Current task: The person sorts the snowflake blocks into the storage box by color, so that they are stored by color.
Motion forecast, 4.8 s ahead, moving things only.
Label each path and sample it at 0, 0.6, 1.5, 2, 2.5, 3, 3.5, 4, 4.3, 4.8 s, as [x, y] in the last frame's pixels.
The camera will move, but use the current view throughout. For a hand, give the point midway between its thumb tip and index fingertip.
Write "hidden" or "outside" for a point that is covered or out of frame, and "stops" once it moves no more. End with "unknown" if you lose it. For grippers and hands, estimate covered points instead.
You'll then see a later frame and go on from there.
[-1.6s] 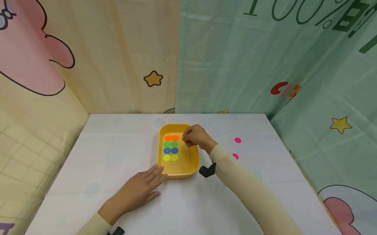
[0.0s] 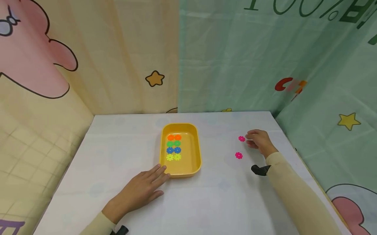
pink snowflake block: [242, 138] [241, 138] [241, 138] [241, 140] [236, 142] [225, 136] [211, 133] [196, 136] [186, 142] [176, 152]
left hand: [164, 186] [157, 182] [152, 184] stops
right hand: [246, 135] [245, 135] [240, 140] [240, 143] [236, 139] [227, 133] [212, 130] [196, 134] [187, 140] [176, 150]

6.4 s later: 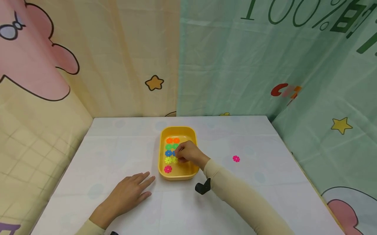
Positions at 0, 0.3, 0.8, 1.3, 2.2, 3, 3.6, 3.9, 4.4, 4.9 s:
pink snowflake block: [236, 159] [236, 159] [236, 159] [236, 159] [236, 159] [235, 159] [232, 160] [227, 154] [217, 142] [206, 139]
right hand: [174, 156] [182, 147] [215, 137] [238, 144] [236, 158] [235, 162] [231, 157] [227, 151] [217, 141] [206, 137]

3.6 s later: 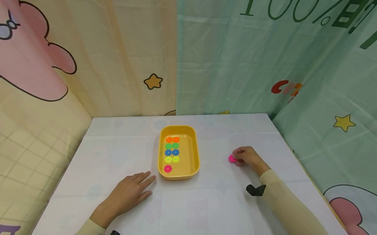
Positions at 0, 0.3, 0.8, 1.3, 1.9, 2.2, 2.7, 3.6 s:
pink snowflake block: [232, 159] [227, 153] [217, 141] [206, 138] [188, 141] [182, 147] [177, 153] [175, 167]
right hand: [232, 156] [227, 149] [217, 139] [205, 135] [187, 139] [181, 145] [177, 152] [175, 165]

